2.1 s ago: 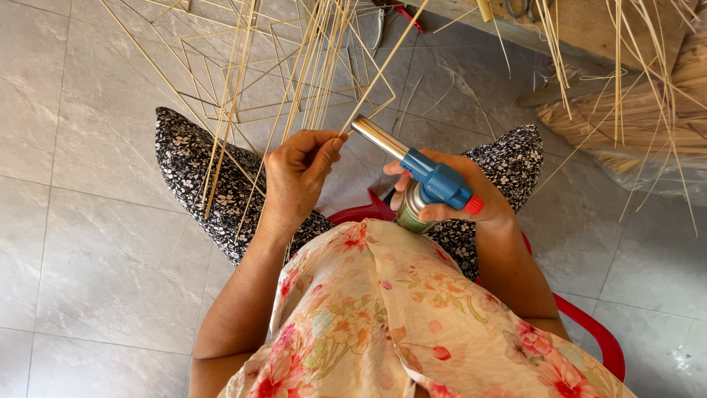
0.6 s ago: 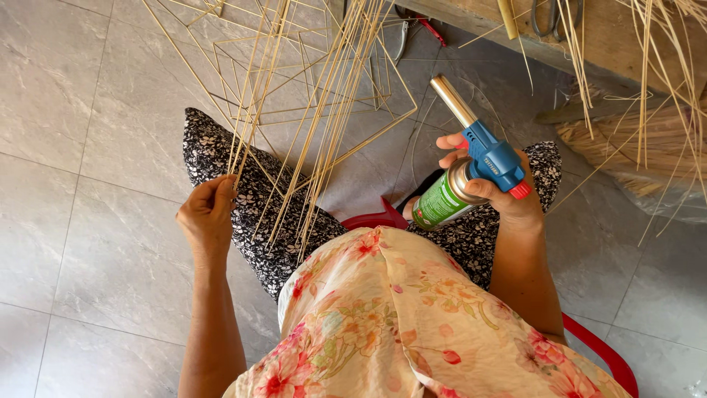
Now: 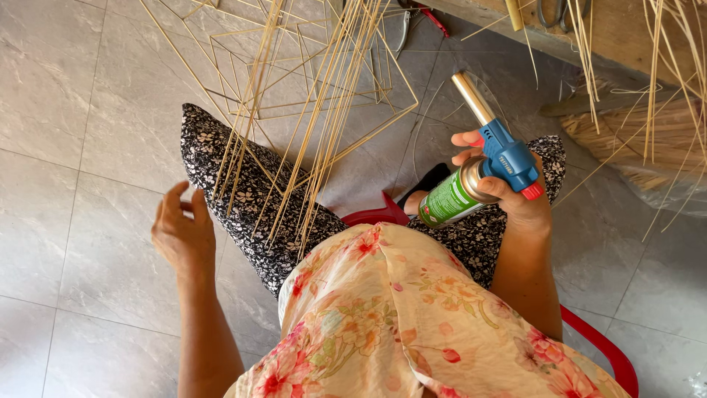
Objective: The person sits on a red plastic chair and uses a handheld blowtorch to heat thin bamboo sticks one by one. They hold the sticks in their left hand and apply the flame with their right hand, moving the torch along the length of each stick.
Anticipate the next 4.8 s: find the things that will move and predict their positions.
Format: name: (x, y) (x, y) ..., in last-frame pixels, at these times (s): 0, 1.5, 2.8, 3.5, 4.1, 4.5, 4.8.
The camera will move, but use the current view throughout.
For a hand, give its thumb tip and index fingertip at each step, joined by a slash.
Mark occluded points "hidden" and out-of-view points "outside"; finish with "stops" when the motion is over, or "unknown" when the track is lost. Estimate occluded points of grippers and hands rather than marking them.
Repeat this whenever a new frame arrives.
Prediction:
blue blowtorch on green gas canister: (482, 175) (483, 178) (444, 167) (556, 164) (594, 137) (580, 144) (550, 160)
thin bamboo stick: hidden (337, 56) (469, 108) (442, 84) stops
left hand: (196, 188)/(185, 185) (299, 140)/(305, 133) (358, 207)/(370, 191) (321, 190)/(329, 175) stops
right hand: (482, 185)/(475, 139) (477, 191)/(470, 148) (429, 185)/(424, 127) (565, 172)/(561, 114) (607, 136)/(603, 83) (593, 145)/(586, 90) (556, 169)/(541, 116)

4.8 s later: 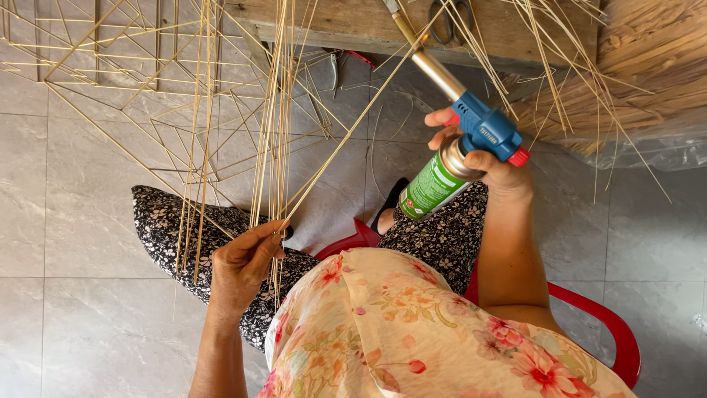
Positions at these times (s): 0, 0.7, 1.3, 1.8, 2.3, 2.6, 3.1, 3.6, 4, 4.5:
blue blowtorch on green gas canister: (463, 153) (439, 173) (440, 170) (439, 168) (415, 194) (427, 176) (421, 185) (427, 173) (428, 173) (416, 185)
thin bamboo stick: (363, 111) (359, 112) (356, 111) (352, 113) (349, 113) (353, 112) (348, 112) (349, 113) (352, 111) (338, 111)
right hand: (467, 160)/(445, 116) (444, 190)/(419, 149) (444, 181)/(421, 141) (444, 176)/(418, 135) (424, 213)/(394, 177) (430, 190)/(407, 148) (422, 199)/(399, 159) (428, 185)/(408, 142) (427, 187)/(408, 146) (420, 202)/(394, 158)

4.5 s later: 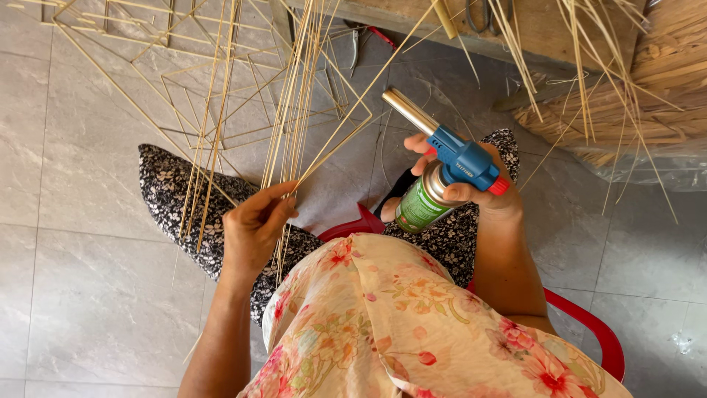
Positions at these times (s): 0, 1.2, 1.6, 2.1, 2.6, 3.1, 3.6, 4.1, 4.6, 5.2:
blue blowtorch on green gas canister: (444, 178) (395, 165) (399, 163) (397, 161) (418, 169) (443, 167) (489, 160) (479, 165) (464, 170) (486, 178)
thin bamboo stick: (368, 91) (389, 77) (387, 76) (388, 75) (312, 51) (237, 84) (134, 87) (307, 61) (370, 68) (398, 69)
left hand: (289, 201)/(292, 185) (352, 157)/(358, 149) (351, 156)/(357, 146) (353, 155)/(357, 146) (300, 106)/(310, 98) (192, 25)/(199, 22) outside/(22, 5) (284, 121)/(294, 115) (347, 136)/(356, 128) (369, 136)/(373, 130)
right hand: (447, 196)/(423, 147) (392, 178)/(377, 122) (397, 175)/(384, 122) (392, 171)/(385, 114) (419, 182)/(403, 127) (451, 173)/(439, 122) (502, 162)/(496, 106) (481, 168)/(475, 113) (467, 179)/(456, 126) (491, 185)/(484, 128)

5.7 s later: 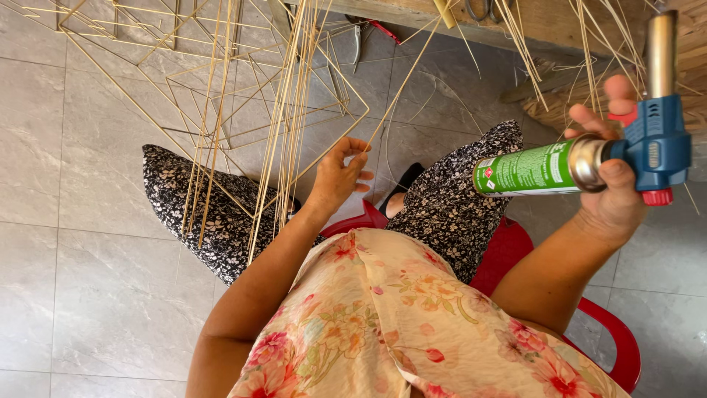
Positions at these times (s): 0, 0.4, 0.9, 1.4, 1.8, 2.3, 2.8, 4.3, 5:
blue blowtorch on green gas canister: (602, 161) (464, 180) (444, 182) (443, 184) (470, 159) (418, 158) (431, 159) (426, 143) (413, 195)
thin bamboo stick: (407, 75) (397, 77) (392, 75) (394, 76) (403, 77) (431, 88) (370, 79) (431, 80) (370, 75)
left hand: (365, 155)/(367, 149) (349, 157)/(353, 146) (341, 161)/(346, 148) (341, 165)/(344, 151) (345, 172)/(350, 158) (363, 175)/(370, 165) (312, 160)/(318, 153) (330, 172)/(336, 164) (313, 150)/(320, 145)
right hand: (600, 161)/(616, 106) (462, 192)/(452, 151) (440, 198)/(426, 152) (441, 204)/(423, 158) (471, 167)/(459, 118) (417, 170)/(401, 119) (428, 175)/(413, 121) (423, 157)/(410, 97) (414, 219)/(388, 172)

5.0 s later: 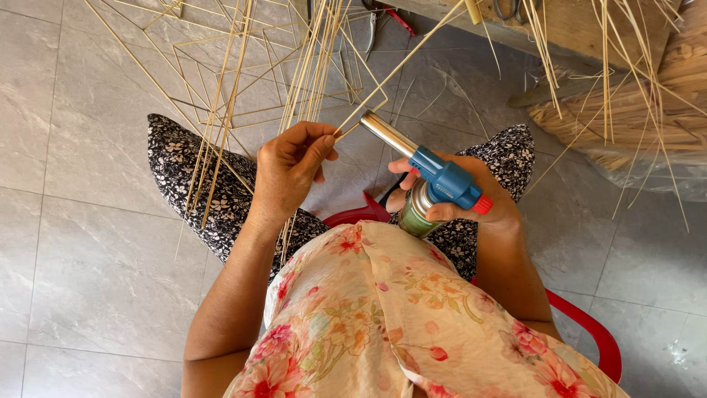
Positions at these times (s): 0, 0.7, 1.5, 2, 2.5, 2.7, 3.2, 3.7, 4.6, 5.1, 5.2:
blue blowtorch on green gas canister: (429, 193) (438, 187) (462, 131) (428, 188) (441, 174) (440, 178) (452, 157) (452, 161) (486, 143) stops
thin bamboo stick: (398, 67) (398, 66) (452, 86) (390, 69) (386, 69) (384, 67) (384, 68) (387, 69) (397, 72) stops
left hand: (331, 138)/(336, 134) (330, 142)/(337, 136) (337, 167)/(343, 161) (331, 140)/(335, 133) (330, 139)/(335, 133) (329, 139)/(336, 134) (328, 143)/(336, 138) (325, 151)/(333, 146) (321, 160)/(329, 154) stops
right hand: (429, 217)/(405, 168) (437, 208)/(417, 155) (460, 140)/(453, 77) (424, 209)/(406, 156) (437, 191)/(421, 138) (436, 198)/(420, 145) (448, 171)/(435, 119) (448, 174)/(436, 124) (485, 152)/(473, 100) stops

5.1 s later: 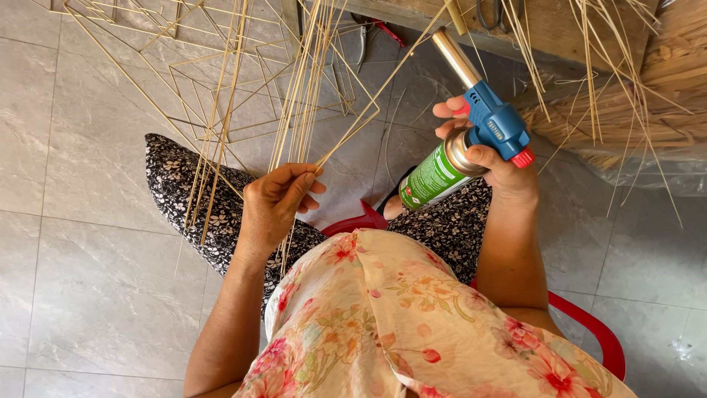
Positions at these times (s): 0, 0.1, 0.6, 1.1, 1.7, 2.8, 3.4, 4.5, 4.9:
blue blowtorch on green gas canister: (471, 148) (467, 149) (463, 148) (447, 156) (445, 161) (451, 169) (452, 168) (445, 157) (419, 169)
thin bamboo stick: (384, 84) (385, 84) (317, 88) (224, 118) (226, 131) hidden hidden hidden hidden
thin bamboo stick: hidden hidden hidden hidden hidden (292, 67) (293, 65) (429, 99) (428, 100)
left hand: (310, 175)/(318, 171) (309, 176)/(318, 172) (285, 185)/(293, 181) (186, 215)/(193, 209) (174, 237)/(166, 236) (278, 118)/(280, 121) (276, 117)/(274, 118) (306, 207)/(312, 203) (326, 211)/(330, 199)
right hand: (470, 155)/(458, 106) (467, 158)/(454, 108) (463, 151)/(451, 103) (446, 161)/(433, 116) (444, 166)/(432, 121) (450, 174)/(439, 133) (449, 172)/(439, 131) (445, 166)/(434, 112) (413, 181)/(400, 129)

